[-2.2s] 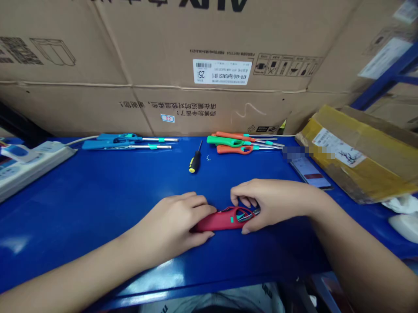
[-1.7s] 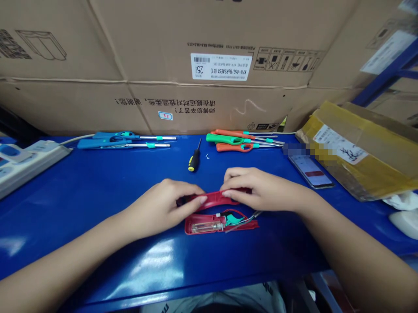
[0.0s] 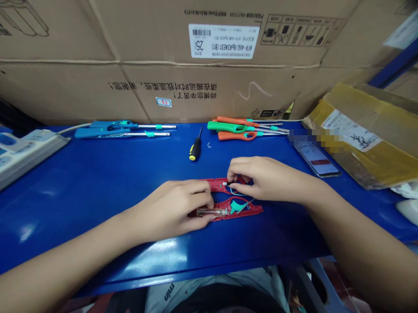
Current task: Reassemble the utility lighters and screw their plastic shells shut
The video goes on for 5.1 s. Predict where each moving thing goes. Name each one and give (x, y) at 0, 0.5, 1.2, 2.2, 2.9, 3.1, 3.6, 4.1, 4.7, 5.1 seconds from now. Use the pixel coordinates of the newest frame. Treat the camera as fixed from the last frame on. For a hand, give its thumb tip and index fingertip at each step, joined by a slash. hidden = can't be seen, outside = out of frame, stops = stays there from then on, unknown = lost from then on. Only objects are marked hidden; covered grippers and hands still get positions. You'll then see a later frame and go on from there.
red lighter shell half (cover): (216, 184) (216, 184) (216, 184) (213, 181) (211, 174) (211, 172) (211, 172) (212, 173) (208, 167) (206, 169)
clear lighter fuel tank: (212, 211) (203, 186) (209, 183) (207, 182) (201, 180) (202, 178) (208, 183) stops
green plastic trigger: (237, 207) (237, 206) (234, 180) (228, 167) (230, 169) (233, 192) stops
metal lighter nozzle with wired igniter: (244, 183) (248, 194) (241, 190) (260, 175) (249, 178) (249, 178) (253, 177) (240, 179) (239, 172) (240, 173)
left hand: (211, 217)/(208, 215) (207, 190)/(204, 188) (213, 218)/(213, 215) (208, 223)/(208, 207) (200, 183)/(196, 183) (201, 180)/(197, 181) (202, 181)/(201, 180) (198, 176)/(198, 166) (199, 176)/(198, 163) (202, 180)/(199, 167)
right hand: (233, 186)/(233, 186) (241, 209)/(242, 206) (240, 179)/(244, 182) (259, 177)/(257, 180) (237, 173)/(240, 174) (240, 193)/(242, 190) (226, 170)/(224, 172) (242, 171)/(235, 170) (239, 167)/(237, 162) (236, 179)/(228, 161)

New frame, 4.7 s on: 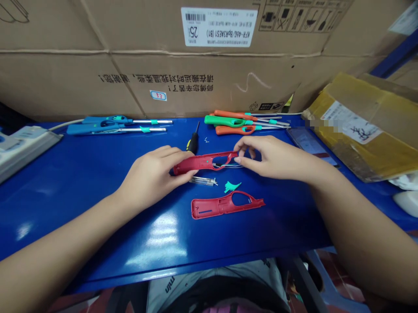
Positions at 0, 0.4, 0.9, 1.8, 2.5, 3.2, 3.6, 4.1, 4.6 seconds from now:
red lighter shell half (base): (225, 205) (225, 205) (225, 205) (225, 205) (225, 205) (218, 204) (211, 201) stops
green plastic trigger: (231, 186) (231, 186) (231, 186) (231, 186) (231, 186) (231, 186) (231, 186) (228, 181) (221, 172)
metal lighter nozzle with wired igniter: (236, 166) (238, 168) (232, 163) (237, 167) (245, 163) (256, 160) (254, 164) (263, 158) (263, 158)
left hand: (196, 171)/(194, 158) (199, 175)/(196, 162) (200, 176)/(194, 167) (199, 172)/(196, 159) (206, 186)/(201, 188) (205, 215)/(207, 205) (198, 213)/(202, 196) (210, 201)/(211, 184) (204, 180)/(207, 175)
right hand: (237, 161)/(235, 156) (234, 173)/(225, 155) (231, 163)/(227, 164) (241, 169)/(236, 173) (243, 163)/(242, 165) (250, 159)/(255, 159) (241, 172)/(243, 166) (236, 184)/(240, 185) (230, 177)/(231, 178)

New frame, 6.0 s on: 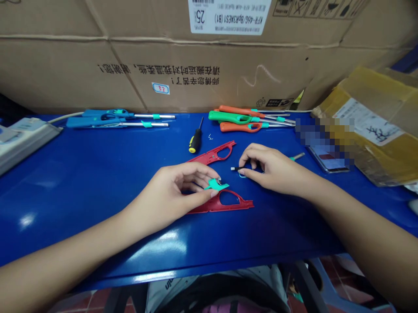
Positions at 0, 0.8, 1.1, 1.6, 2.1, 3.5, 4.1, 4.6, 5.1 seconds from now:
green plastic trigger: (217, 185) (217, 187) (221, 189) (224, 185) (223, 180) (233, 196) (233, 191) stops
metal lighter nozzle with wired igniter: (263, 167) (255, 164) (260, 170) (263, 175) (256, 184) (268, 208) (264, 206) (263, 201) (259, 201)
left hand: (219, 193)/(218, 181) (222, 196)/(219, 183) (224, 198)/(227, 179) (225, 188)/(230, 183) (225, 184)/(226, 177) (226, 191)/(231, 183) (220, 187)/(223, 183) (217, 188)/(223, 184) (217, 190)/(225, 187)
right hand: (241, 171)/(241, 169) (244, 166)/(250, 162) (235, 169)/(237, 162) (233, 174)/(232, 173) (261, 188)/(265, 189) (232, 194)/(225, 180) (231, 200)/(230, 189) (232, 192)/(228, 184) (230, 198)/(230, 186)

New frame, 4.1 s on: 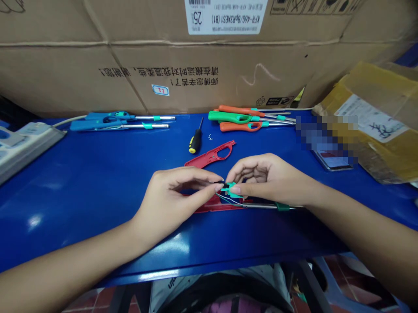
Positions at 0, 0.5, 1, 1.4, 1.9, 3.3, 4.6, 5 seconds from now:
green plastic trigger: (232, 190) (230, 189) (231, 191) (232, 191) (230, 197) (224, 200) stops
metal lighter nozzle with wired igniter: (263, 205) (261, 199) (258, 200) (260, 202) (254, 205) (244, 208) (234, 210) (233, 211)
left hand: (219, 186)/(222, 182) (216, 187)/(223, 183) (216, 189)/(224, 186) (216, 190)/(228, 186) (213, 199)/(217, 201) (208, 210)/(216, 205) (208, 213)/(213, 210) (209, 220)/(215, 212)
right hand: (230, 200)/(229, 188) (231, 191)/(228, 183) (229, 197)/(229, 186) (231, 194)/(226, 179) (224, 198)/(229, 188) (220, 195)/(224, 193) (233, 205)/(226, 201) (234, 203)/(226, 198)

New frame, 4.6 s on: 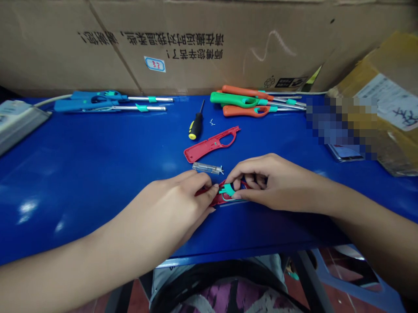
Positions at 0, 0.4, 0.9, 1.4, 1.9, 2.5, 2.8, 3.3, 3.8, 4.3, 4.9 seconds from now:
red lighter shell half (base): (219, 197) (219, 197) (223, 197) (223, 190) (222, 190) (224, 188) (223, 189) (219, 187) stops
green plastic trigger: (228, 190) (228, 190) (232, 191) (231, 181) (232, 183) (231, 182) (233, 185) (228, 184) (229, 184) (231, 184) (228, 180)
metal lighter nozzle with wired igniter: (238, 201) (236, 201) (237, 203) (236, 192) (250, 189) (248, 190) (248, 191) (246, 193) (248, 193) (247, 193) (265, 181)
left hand: (209, 203)/(215, 201) (210, 211)/(217, 202) (216, 204)/(225, 196) (218, 194)/(224, 187) (217, 195)/(224, 186) (219, 197)/(228, 185) (215, 199)/(237, 179) (208, 203)/(236, 189) (212, 201)/(235, 188) (218, 193)/(231, 172) (213, 191)/(226, 174)
right hand: (236, 195)/(229, 191) (238, 194)/(229, 188) (240, 195)/(234, 194) (231, 188)/(234, 180) (233, 182)/(233, 175) (236, 184)/(237, 174) (239, 187)/(238, 176) (239, 187)/(238, 178) (235, 188)/(238, 177) (236, 185)/(240, 178) (267, 186)/(271, 187)

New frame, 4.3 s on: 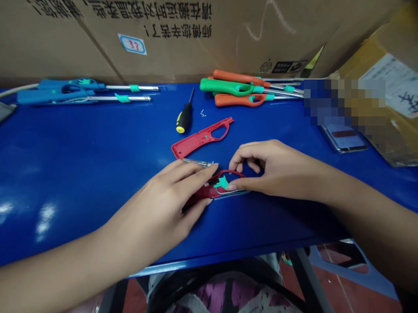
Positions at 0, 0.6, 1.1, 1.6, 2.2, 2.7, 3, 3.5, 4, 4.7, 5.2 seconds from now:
red lighter shell half (base): (209, 189) (207, 186) (207, 185) (208, 186) (208, 185) (207, 187) (208, 187) (214, 182) stops
metal lighter nozzle with wired igniter: (240, 192) (260, 178) (257, 176) (258, 176) (256, 172) (259, 171) (259, 174) (255, 176) (255, 176) (254, 174) (261, 169)
left hand: (208, 193)/(222, 170) (203, 191)/(217, 172) (203, 190)/(216, 175) (206, 191)/(218, 182) (207, 190)/(222, 181) (208, 192)/(223, 178) (213, 199)/(218, 174) (213, 195)/(222, 193) (212, 191)/(221, 191) stops
right hand: (229, 183)/(232, 175) (262, 184)/(266, 184) (261, 180)/(263, 182) (261, 177)/(266, 179) (241, 180)/(253, 179) (243, 176)/(254, 179) (240, 183)/(245, 173) (239, 184)/(239, 188) (238, 183)/(237, 188) (237, 179)/(234, 185) (244, 176)/(241, 177)

